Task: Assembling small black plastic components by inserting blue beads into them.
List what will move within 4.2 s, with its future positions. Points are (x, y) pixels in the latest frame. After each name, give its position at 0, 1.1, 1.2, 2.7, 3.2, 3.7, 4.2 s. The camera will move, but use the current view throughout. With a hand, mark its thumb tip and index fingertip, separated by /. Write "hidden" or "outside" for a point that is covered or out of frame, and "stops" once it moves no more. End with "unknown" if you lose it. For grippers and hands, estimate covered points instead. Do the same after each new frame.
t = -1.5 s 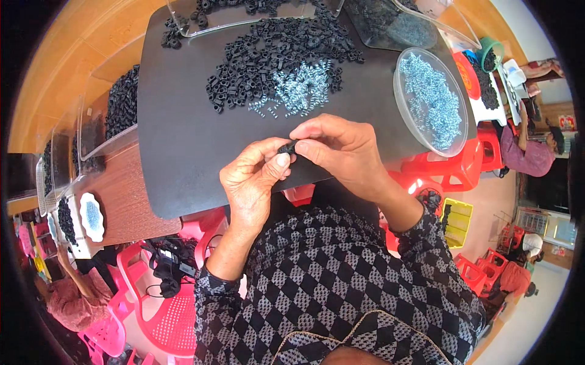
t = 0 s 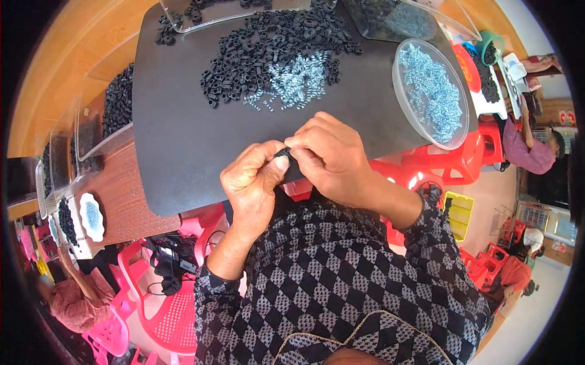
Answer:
black plastic component: (284, 153) (290, 147) (290, 147) (406, 43) hidden hidden hidden
left hand: (285, 156)/(284, 147) (289, 155)/(284, 139) (290, 155)/(285, 139) (261, 152)/(267, 142) (268, 146)/(265, 135) (277, 144)/(276, 134) (264, 125)/(265, 116)
right hand: (297, 147)/(298, 143) (294, 166)/(290, 127) (293, 167)/(289, 128) (383, 51)/(402, 47) (405, 16)/(407, 8) (336, 82)/(344, 81) (341, 100)/(344, 91)

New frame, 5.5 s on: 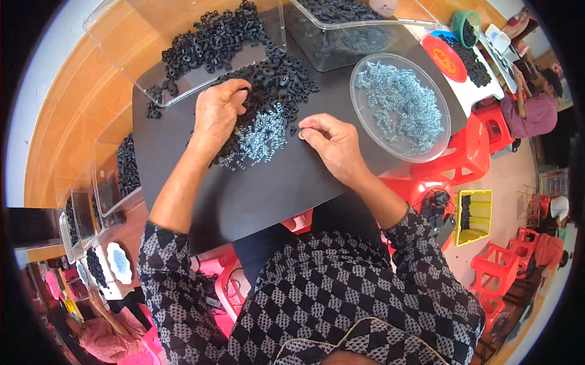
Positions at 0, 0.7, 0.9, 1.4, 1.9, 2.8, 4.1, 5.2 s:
black plastic housing: hidden (245, 183) (252, 187) (252, 184) (250, 189) (252, 186) hidden (260, 188)
small black plastic insert: (300, 132) hidden hidden hidden hidden hidden hidden (280, 168)
left hand: (243, 95)/(248, 89) (249, 189)/(247, 177) (256, 193)/(249, 180) (255, 191)/(249, 179) (252, 196)/(246, 184) (256, 194)/(250, 182) (252, 193)/(248, 181) (262, 194)/(259, 182)
right hand: (305, 133)/(303, 125) (301, 139)/(300, 132) (279, 155)/(282, 146) (273, 150)/(274, 145) (285, 158)/(282, 152) (283, 153)/(281, 148) (263, 198)/(249, 184) (287, 171)/(280, 164)

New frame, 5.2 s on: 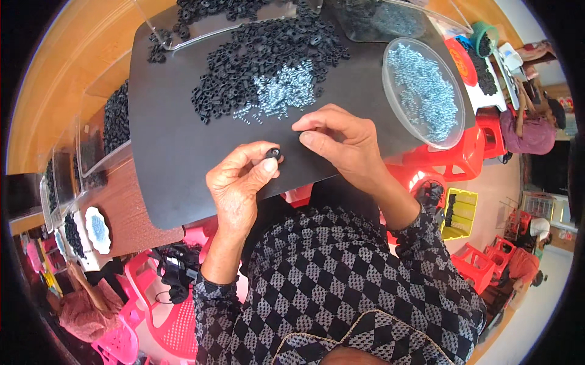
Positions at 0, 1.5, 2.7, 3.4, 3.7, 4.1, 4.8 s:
black plastic housing: (272, 153) (277, 173) (274, 176) (273, 174) (272, 173) (271, 168) (273, 167)
small black plastic insert: (299, 133) (286, 166) (285, 175) (282, 170) (280, 169) hidden hidden
left hand: (276, 161)/(272, 147) (287, 180)/(279, 167) (279, 182)/(276, 171) (275, 176)/(272, 169) (273, 174)/(272, 167) (275, 173)/(271, 163) (264, 168)/(266, 157)
right hand: (306, 138)/(300, 129) (291, 175)/(308, 169) (295, 184)/(301, 178) (287, 183)/(294, 176) (289, 185)/(284, 167) (277, 185)/(287, 171) (275, 176)/(280, 157)

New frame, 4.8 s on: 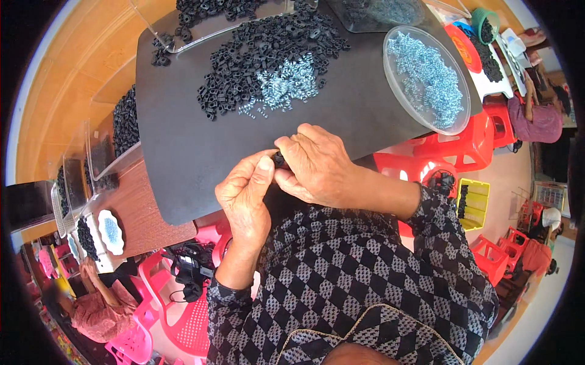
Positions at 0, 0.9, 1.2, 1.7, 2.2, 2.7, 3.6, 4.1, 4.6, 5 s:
black plastic housing: (279, 160) outside hidden hidden hidden hidden hidden hidden hidden hidden
black plastic housing: hidden hidden hidden hidden hidden (252, 52) (265, 147) (264, 146) (273, 147) (276, 148)
left hand: (270, 160)/(272, 150) (230, 137)/(229, 130) (226, 113)/(226, 103) (238, 50)/(246, 39) (255, 62)/(257, 54) (247, 58)/(243, 51) (257, 155)/(257, 141) (263, 154)/(258, 143) (275, 155)/(272, 139) (279, 155)/(276, 142)
right hand: (282, 169)/(285, 149) outside outside (354, 89)/(356, 80) (345, 101)/(345, 94) (328, 94)/(327, 85) (316, 114)/(319, 107) (318, 113)/(322, 109) (296, 143)/(296, 136) (299, 157)/(287, 144)

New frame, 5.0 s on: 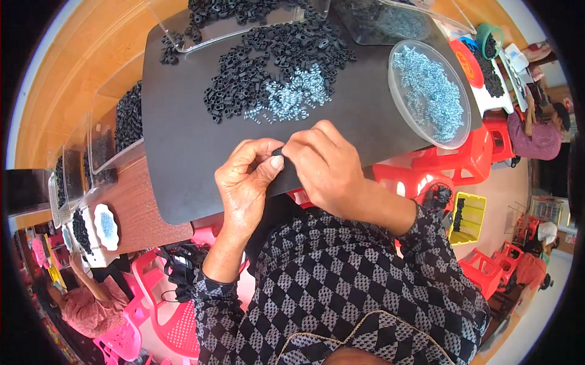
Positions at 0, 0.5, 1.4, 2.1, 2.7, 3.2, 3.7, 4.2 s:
black plastic housing: (277, 152) (280, 157) (278, 150) (278, 161) (282, 165) (283, 169) (285, 171) (281, 174)
small black plastic insert: hidden hidden (312, 125) (287, 155) (290, 159) (292, 162) (294, 166) (289, 168)
left hand: (280, 160)/(277, 146) (282, 161)/(277, 148) (281, 154)/(277, 141) (284, 165)/(282, 153) (289, 171)/(284, 158) (292, 176)/(285, 163) (291, 177)/(286, 163) (285, 178)/(282, 166)
right hand: (299, 162)/(288, 148) (342, 95)/(341, 89) (315, 126)/(319, 120) (293, 158)/(296, 152) (295, 164)/(298, 152) (297, 164)/(307, 162) (299, 174)/(313, 171) (295, 180)/(307, 173)

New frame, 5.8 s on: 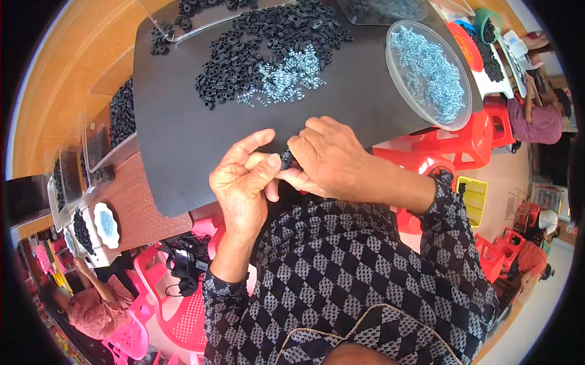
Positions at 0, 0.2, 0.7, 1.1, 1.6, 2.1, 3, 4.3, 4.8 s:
black plastic housing: (286, 160) (288, 161) (329, 104) outside hidden hidden hidden hidden hidden
black plastic housing: hidden hidden hidden hidden hidden hidden (255, 126) (273, 146) (266, 147)
left hand: (276, 155)/(269, 135) (280, 157)/(269, 137) (249, 150)/(245, 135) (202, 124)/(202, 110) (221, 56)/(224, 43) (230, 54)/(228, 45) (256, 131)/(255, 120) (278, 153)/(275, 140) (269, 152)/(265, 142)
right hand: (292, 171)/(302, 153) (290, 176)/(307, 162) (325, 116)/(331, 99) outside outside (372, 41)/(376, 31) (329, 87)/(332, 87) (284, 143)/(288, 141) (342, 67)/(343, 60)

